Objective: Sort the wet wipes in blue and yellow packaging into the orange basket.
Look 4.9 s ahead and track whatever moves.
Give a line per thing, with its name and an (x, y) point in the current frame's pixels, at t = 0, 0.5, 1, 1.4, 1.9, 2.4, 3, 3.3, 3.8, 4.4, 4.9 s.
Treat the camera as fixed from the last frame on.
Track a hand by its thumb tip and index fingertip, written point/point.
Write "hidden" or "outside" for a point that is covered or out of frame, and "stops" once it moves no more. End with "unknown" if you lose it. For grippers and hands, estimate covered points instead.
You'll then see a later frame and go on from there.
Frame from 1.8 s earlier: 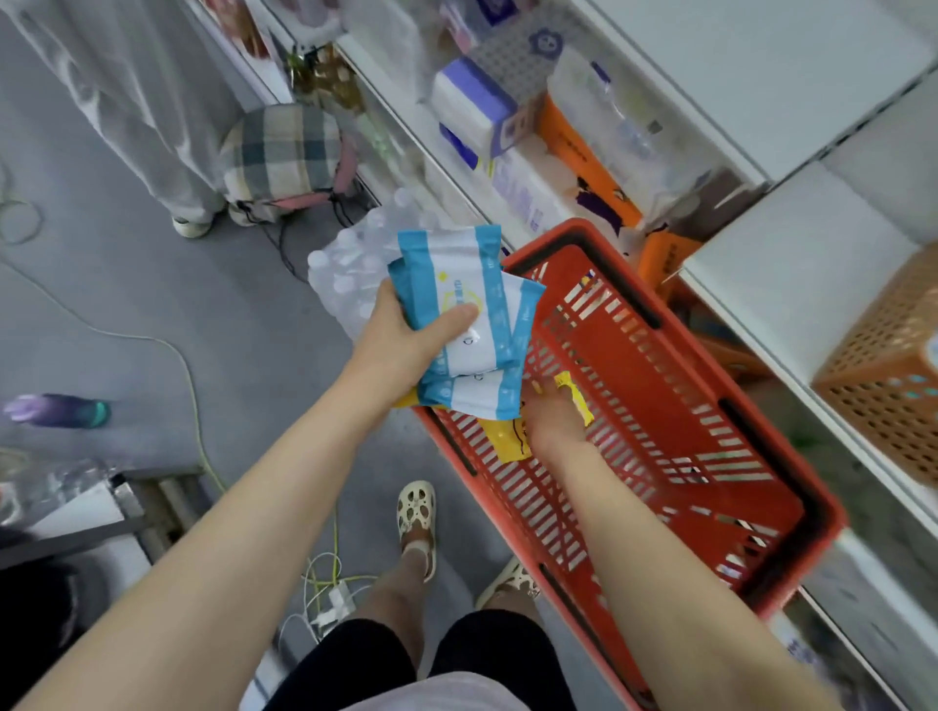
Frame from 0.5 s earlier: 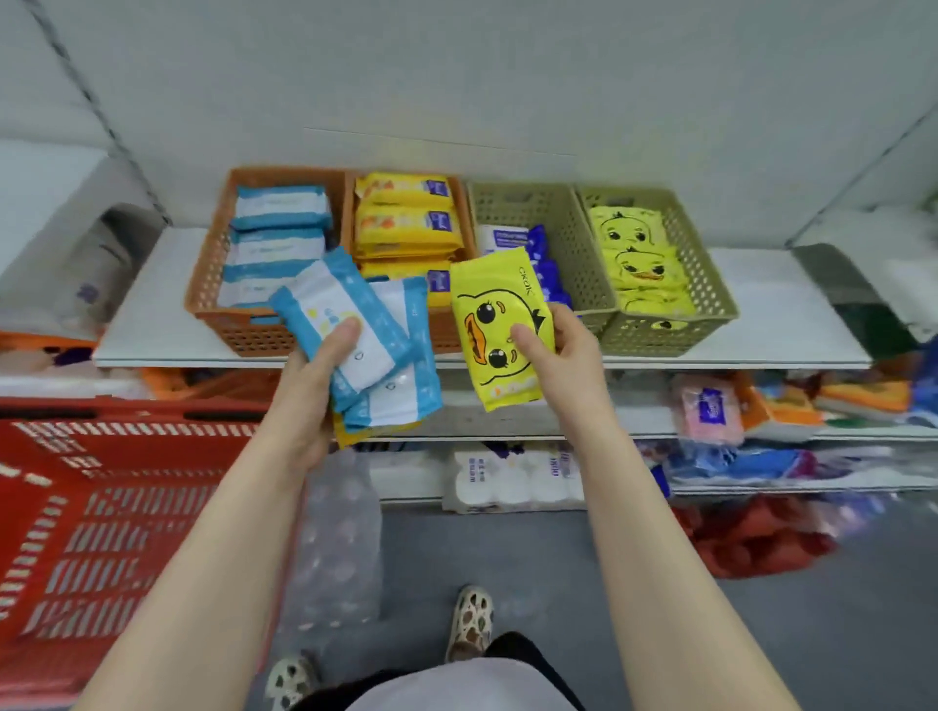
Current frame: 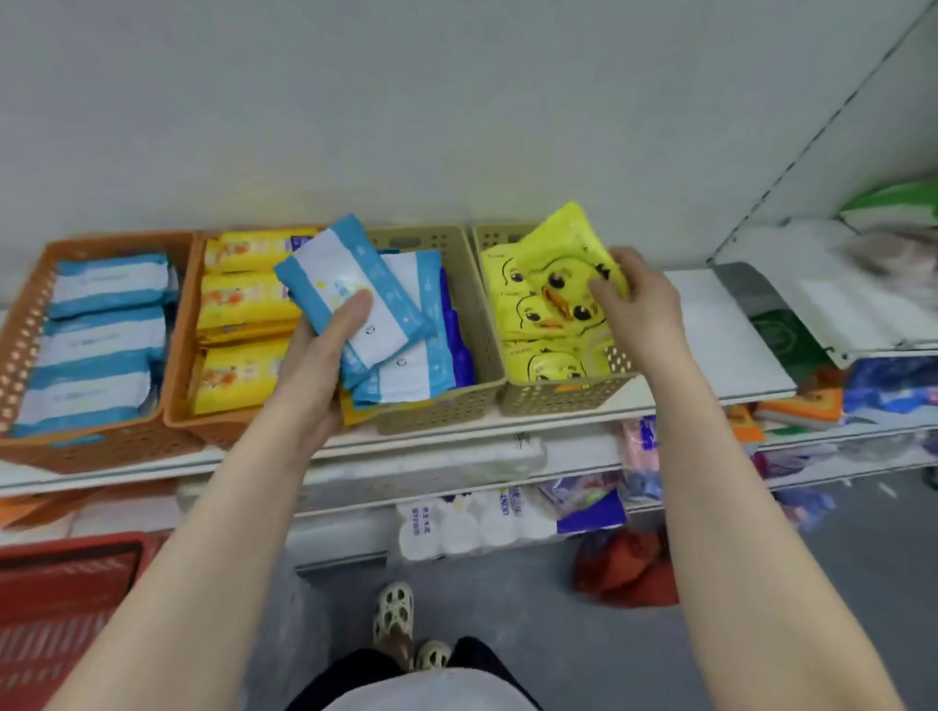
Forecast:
yellow duck-print wipes pack: (567, 279) (535, 312) (548, 313) stops
blue and white wipes pack: (413, 344) (458, 288) (513, 291) (499, 262) (373, 272) (202, 314) (87, 303) (39, 338) outside stops
blue and white wipes pack: (352, 298) (405, 254) (454, 260) (356, 291) (79, 306) outside outside outside outside outside (24, 357)
blue and white wipes pack: hidden hidden hidden (429, 326) (171, 366) (68, 429) outside outside outside outside outside
yellow Fresh wipes pack: (361, 409) (420, 355) (461, 353) (420, 368) (173, 412) (73, 472) outside outside outside outside outside
left hand: (368, 298)/(364, 289) (418, 256)/(405, 250) (470, 259)/(444, 252) (377, 289)/(361, 282) (41, 303)/(102, 294) outside outside outside outside outside outside
right hand: (594, 281)/(594, 261) (555, 343)/(538, 325) (526, 259)/(521, 271) (498, 257)/(488, 255) (386, 258)/(392, 242) (250, 258)/(264, 264) (180, 279)/(143, 258) (96, 332)/(114, 307) (20, 311)/(55, 312) outside (88, 336)/(49, 305)

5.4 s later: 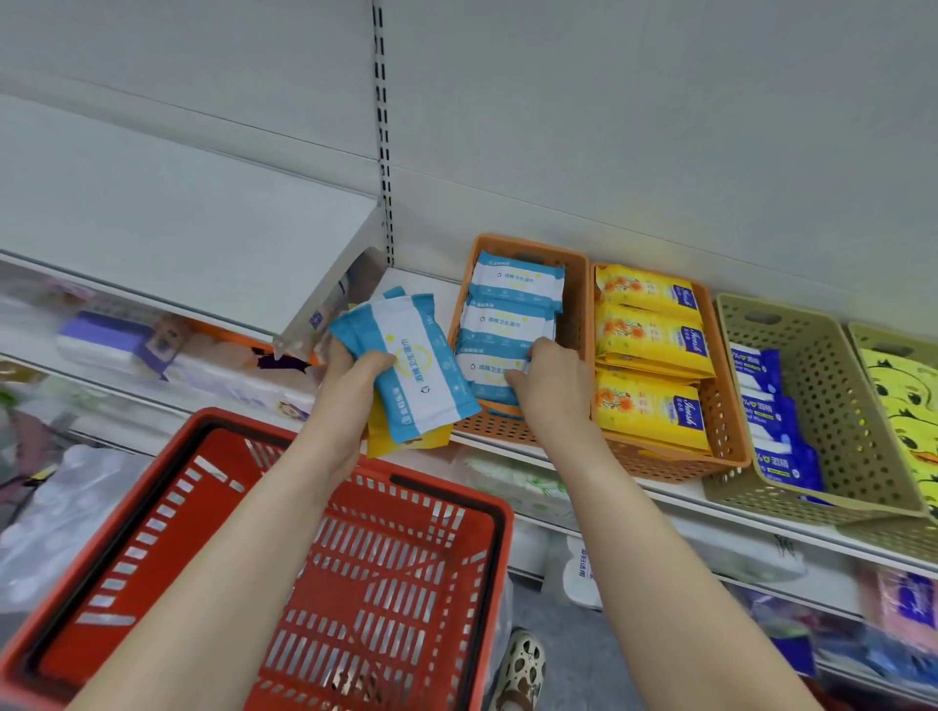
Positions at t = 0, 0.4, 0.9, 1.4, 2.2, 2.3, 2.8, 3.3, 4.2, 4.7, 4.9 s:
blue and white wipes pack: (492, 374) (518, 378) stops
blue and white wipes pack: (413, 364) (448, 359) (568, 303) (510, 273) (518, 273) stops
blue and white wipes pack: (353, 331) (389, 325) (432, 339) (433, 312) (463, 344) (471, 350) (529, 313) (499, 320) stops
yellow Fresh wipes pack: (393, 430) (390, 385) (405, 390) (409, 357) (415, 318) (425, 313) (406, 334) (421, 336) (540, 356) (708, 373) (694, 401)
left hand: (386, 358)/(379, 328) (432, 350)/(387, 301) (400, 317)/(391, 288) (404, 292)/(392, 265) (449, 314)/(409, 293) (450, 314)/(417, 291) (389, 309)/(382, 299) (406, 310)/(396, 299) (509, 359)/(508, 338) (666, 369)/(600, 317) (645, 414)/(616, 371)
right hand: (517, 363)/(535, 355) (462, 316)/(469, 331) (580, 292)/(599, 269) (522, 279)/(542, 256) (485, 281)/(488, 299) (476, 308)/(485, 310) (564, 305)/(563, 273) (494, 316)/(520, 280) (566, 315)/(573, 296) (730, 388)/(713, 374) (718, 393)/(702, 360)

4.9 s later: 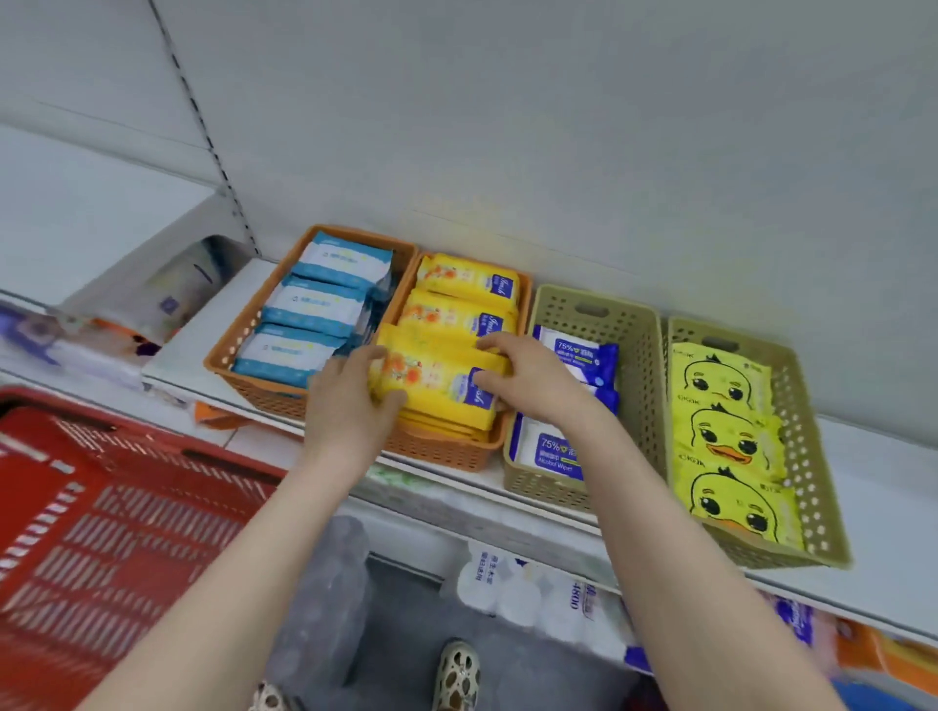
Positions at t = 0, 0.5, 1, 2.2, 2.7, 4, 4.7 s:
yellow Fresh wipes pack: (437, 380) (428, 389) (372, 363) stops
left hand: (400, 393)/(382, 351) (411, 398)/(394, 362) (293, 341)/(299, 301) (340, 363)/(353, 310) (262, 309)/(272, 277) (311, 324)/(293, 255) (324, 331)/(327, 283)
right hand: (475, 374)/(476, 343) (462, 393)/(470, 379) (413, 320)/(423, 291) (340, 279)/(337, 253) (303, 306)/(315, 282) (359, 265)/(353, 235) (340, 275)/(325, 253)

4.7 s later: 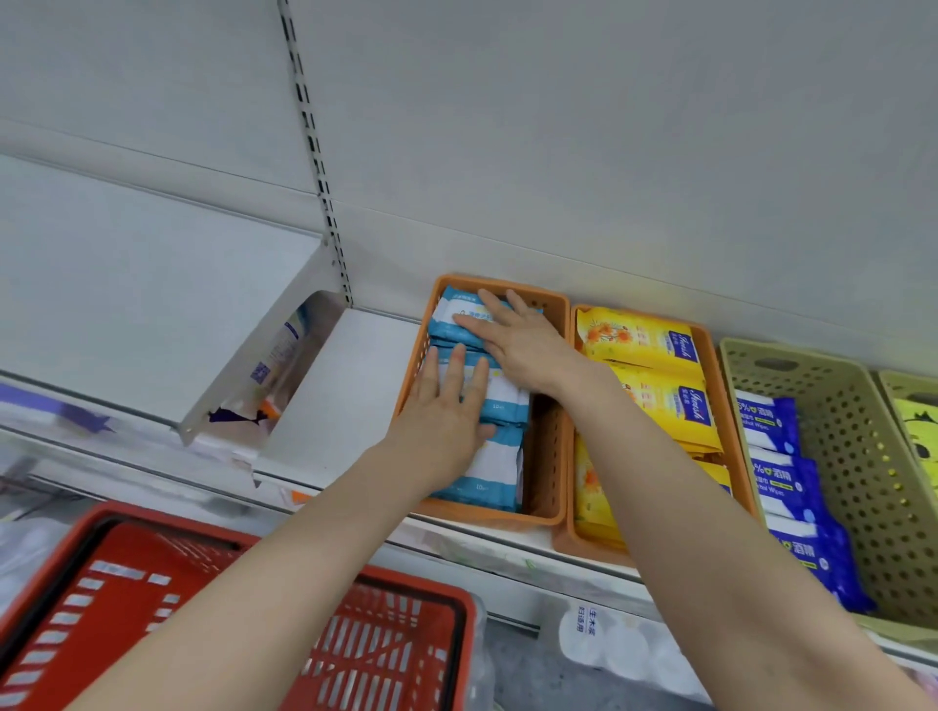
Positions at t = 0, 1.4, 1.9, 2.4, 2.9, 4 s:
left hand: (490, 416)/(482, 354) (517, 455)/(485, 361) (523, 455)/(481, 361) (633, 457)/(593, 387) (734, 462)/(650, 380) (759, 505)/(682, 409)
right hand: (485, 338)/(460, 311) (490, 344)/(499, 299) (472, 344)/(482, 307) (645, 429)/(648, 383) (648, 354)/(639, 318) (731, 513)/(737, 433)

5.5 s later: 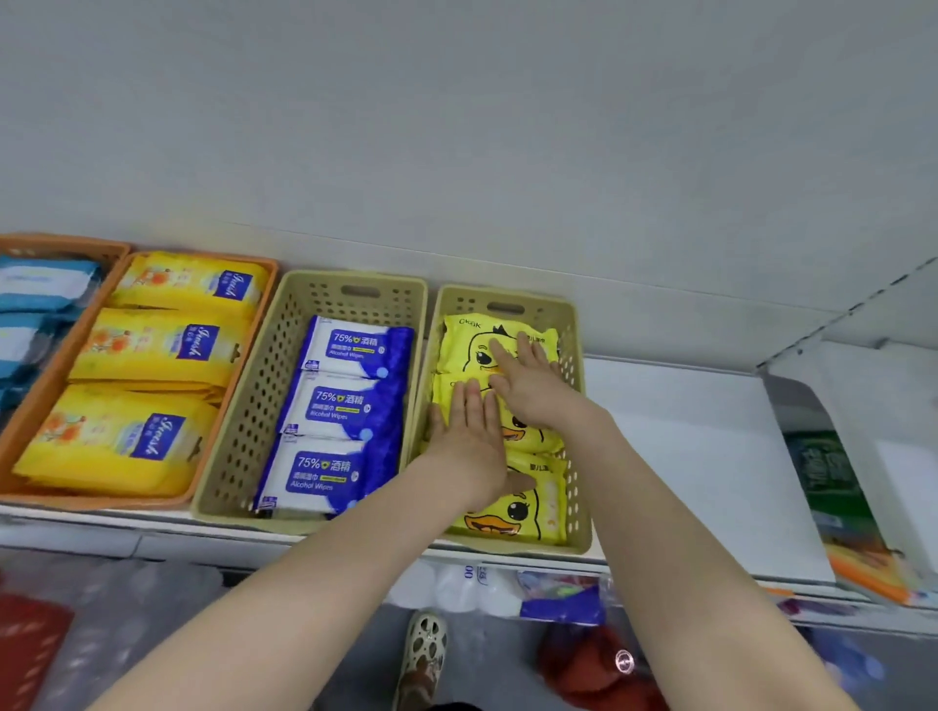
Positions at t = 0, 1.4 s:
left hand: (534, 475)/(487, 388) (550, 506)/(508, 386)
right hand: (495, 372)/(495, 340) (489, 361)/(479, 326)

